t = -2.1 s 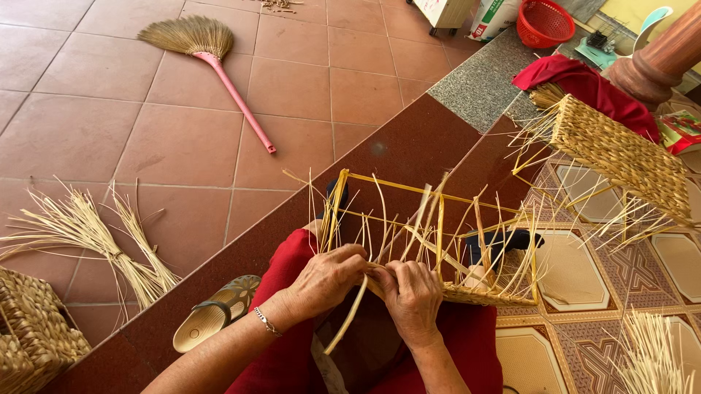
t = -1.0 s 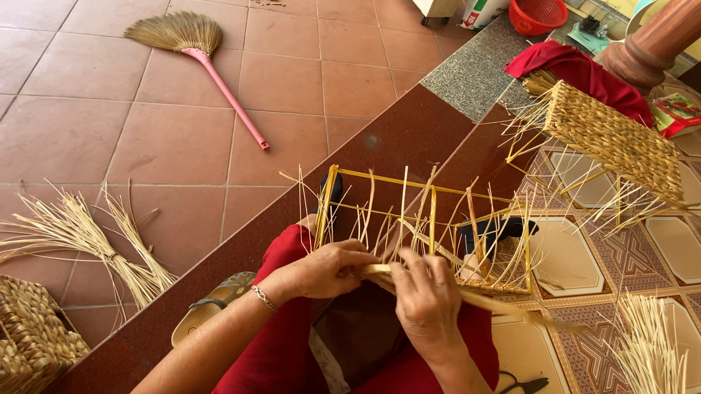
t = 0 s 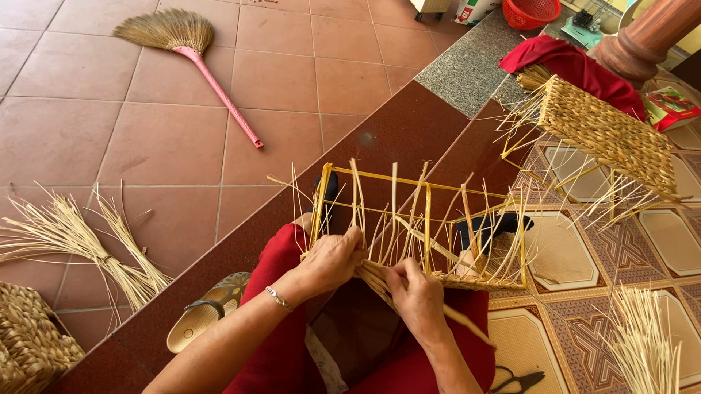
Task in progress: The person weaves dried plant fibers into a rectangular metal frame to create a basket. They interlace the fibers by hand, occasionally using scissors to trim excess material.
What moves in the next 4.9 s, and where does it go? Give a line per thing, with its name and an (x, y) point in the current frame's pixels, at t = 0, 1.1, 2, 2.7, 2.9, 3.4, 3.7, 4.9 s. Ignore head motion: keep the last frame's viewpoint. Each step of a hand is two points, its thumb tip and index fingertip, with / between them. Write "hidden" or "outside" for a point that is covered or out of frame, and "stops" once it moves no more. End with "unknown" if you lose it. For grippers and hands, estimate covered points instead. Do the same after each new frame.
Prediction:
yellow wire basket frame with woven base: (419, 234) (415, 230) (420, 232) (413, 235) (394, 228) (386, 224) (387, 220) (388, 215)
long flat fiber strand: (455, 314) (388, 285) (389, 275) (384, 286) (373, 286) (374, 303) (368, 300) (383, 302)
left hand: (364, 251)/(357, 244) (380, 287)/(374, 268) (369, 277)/(372, 274) (372, 265)/(369, 251) (352, 257)/(353, 246) (327, 243)/(323, 238) (318, 234)/(311, 228) (334, 240)/(329, 235)
right hand: (383, 267)/(393, 274) (396, 274)/(399, 274) (381, 275)/(391, 270) (394, 268)/(411, 282) (392, 279)/(403, 288) outside outside (455, 371)/(453, 364)

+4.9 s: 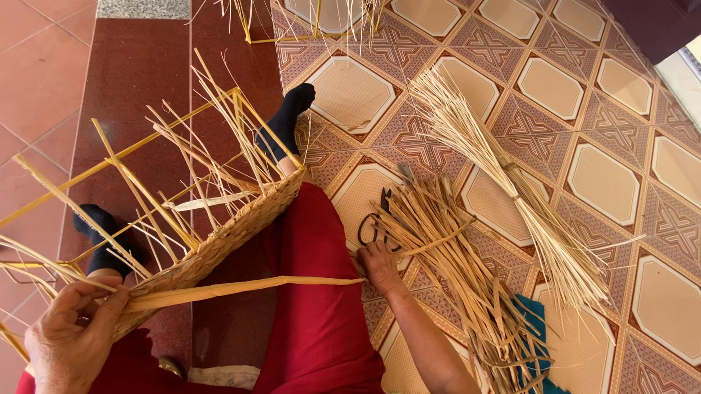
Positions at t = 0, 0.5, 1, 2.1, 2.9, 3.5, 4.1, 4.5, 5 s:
yellow wire basket frame with woven base: (164, 213) (149, 225) (173, 216) (154, 216) (156, 217) (163, 212) (177, 212) (176, 213) (168, 214)
bundle of flat brown dried fibers: (460, 268) (362, 254) stops
long flat fiber strand: (241, 287) (243, 285) (190, 291) (238, 277) (235, 283) (168, 286) (201, 285) (197, 289) (179, 289)
thin flat fiber strand: hidden (432, 243) (274, 243) (235, 234) (227, 245) (256, 240) (269, 246) (273, 258) (261, 244)
left hand: (123, 293)/(114, 294) (132, 288)/(124, 282) (160, 297)/(153, 292) (138, 268)/(114, 263) (136, 282)/(124, 276) (160, 305)/(156, 299) (156, 299)/(149, 301) (157, 301)/(149, 302) (162, 306)/(153, 301)
right hand: (367, 256)/(362, 252) (373, 216)/(371, 213) (181, 271)/(191, 263) (405, 224)/(404, 217) (350, 229)/(347, 223) (164, 284)/(177, 274) (217, 271)/(232, 271) (211, 276)/(222, 272) (176, 278)/(169, 272)

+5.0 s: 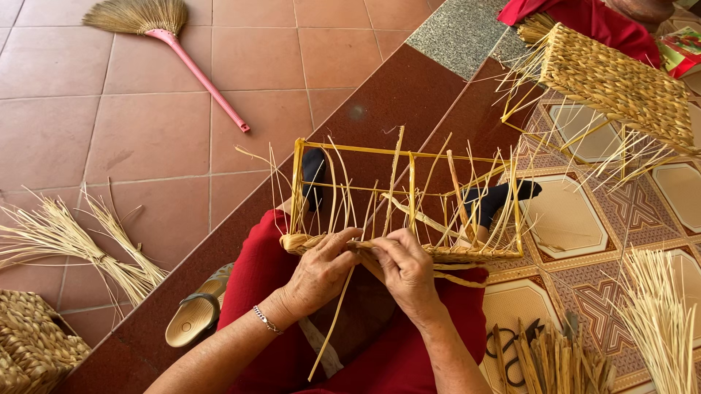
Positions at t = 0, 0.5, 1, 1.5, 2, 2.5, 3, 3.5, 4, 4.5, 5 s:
yellow wire basket frame with woven base: (405, 206) (404, 205) (405, 206) (402, 206) (401, 204) (400, 205) (399, 205) (399, 208) (395, 211) (394, 208) (388, 207)
long flat fiber strand: (370, 260) (366, 262) (376, 268) (476, 255) (489, 268) (394, 269) (397, 266) (410, 259) (412, 318) (426, 312) (425, 307)
thin flat fiber strand: (455, 278) (459, 271) (461, 281) (392, 264) (428, 286) (472, 286) (477, 303) (508, 274) (411, 241) (413, 243) (472, 280)
left hand: (352, 262)/(355, 256) (355, 247)/(354, 243) (350, 241)/(360, 227) (366, 261)/(374, 247) (370, 240)/(373, 232) (371, 237)/(363, 230) (368, 239)/(378, 224) (382, 262)/(401, 234) (388, 261)/(381, 254) (389, 242)/(385, 237) (377, 230)/(369, 227)
right hand: (371, 251)/(371, 243) (363, 250)/(365, 241) (379, 276)/(389, 266) (409, 234)/(402, 226) (411, 243)/(413, 244) (403, 248)/(412, 259) (400, 273)/(415, 251) (427, 260)/(430, 249) (420, 239)/(423, 237) (412, 246)/(415, 234) (396, 251)/(405, 249)

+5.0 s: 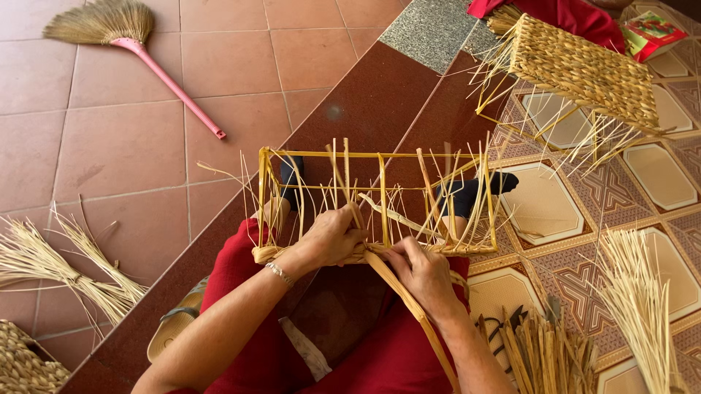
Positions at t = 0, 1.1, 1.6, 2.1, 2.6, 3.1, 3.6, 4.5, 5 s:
yellow wire basket frame with woven base: (376, 208) (373, 207) (374, 210) (372, 208) (373, 209) (380, 210) (359, 208) (346, 244) (316, 237)
long flat fiber strand: (414, 306) (412, 209) (374, 148) (361, 165) (375, 219) (408, 232) (448, 325) (446, 306) (461, 304)
thin flat fiber strand: (458, 279) hidden hidden hidden (410, 285) stops
left hand: (364, 232)/(356, 228) (373, 236)/(376, 206) (371, 250)/(371, 239) (352, 253)/(367, 231) (368, 260)/(380, 250) (260, 253)/(257, 241) (231, 230)/(239, 229) (214, 239)/(225, 236) (197, 236)/(205, 238)
right hand: (384, 252)/(393, 250) (399, 238)/(400, 219) (389, 219)/(392, 201) (400, 220)/(401, 219) (408, 263)/(409, 266) (439, 249)/(433, 250) (414, 322)/(392, 319) (462, 337)/(460, 333) (490, 332)/(489, 330)

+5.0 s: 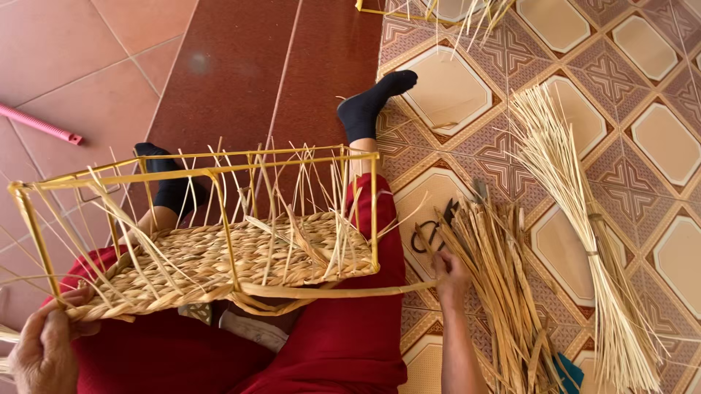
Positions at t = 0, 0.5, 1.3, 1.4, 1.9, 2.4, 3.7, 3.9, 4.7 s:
black scissors: (434, 232) (443, 229) (492, 233) (496, 232) (438, 298) (391, 296) (394, 295) (392, 297) (380, 296)
left hand: (53, 312)/(73, 305) (76, 325)/(96, 315) (218, 350)/(222, 329) (273, 326)/(281, 299) (325, 314)/(367, 300) (310, 329)/(348, 326) (344, 274)/(347, 255) (333, 266)/(339, 255) (329, 275)/(322, 268)
right hand: (437, 255)/(437, 252) (441, 238)/(455, 235) (476, 240)/(495, 220) (483, 239)/(503, 224) (429, 318)/(426, 278) (397, 324)/(388, 274) (396, 324)/(399, 278) (414, 305)/(395, 275) (386, 327)/(383, 274)

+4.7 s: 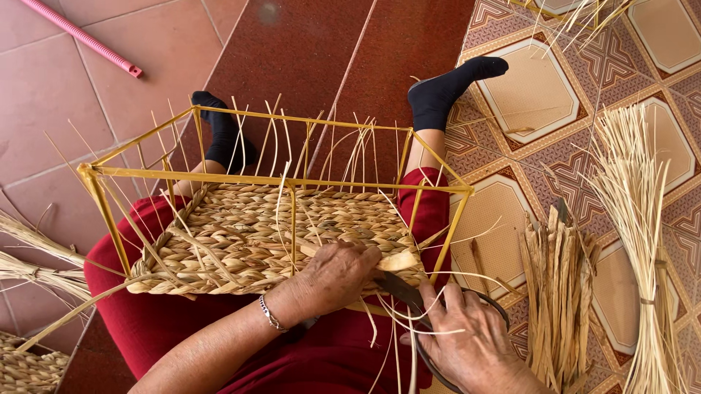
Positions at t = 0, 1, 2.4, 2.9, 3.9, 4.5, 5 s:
yellow wire basket frame with woven base: (279, 219) (290, 233) (290, 233) (303, 187) (305, 175) (293, 186) (300, 212)
black scissors: (422, 306) (509, 319) (440, 385) hidden hidden hidden hidden
long flat fiber strand: (378, 311) (378, 311) (378, 311) (378, 311) (416, 246) (484, 196) (504, 322)
thin flat fiber strand: (310, 314) (310, 314) (311, 323) (373, 299) (352, 258) (508, 277) (497, 348)
left hand: (373, 274)/(367, 266) (56, 259)/(88, 256) (308, 333)/(322, 347) (196, 254)/(162, 221) (325, 207)/(336, 188) (342, 252)/(341, 232) (341, 297)/(332, 275)
right hand: (421, 338)/(426, 282) (497, 319)/(497, 310) (331, 310)/(318, 301) (389, 238)/(375, 244) (359, 268)/(367, 248) (380, 231)/(381, 220) (404, 272)/(403, 268)

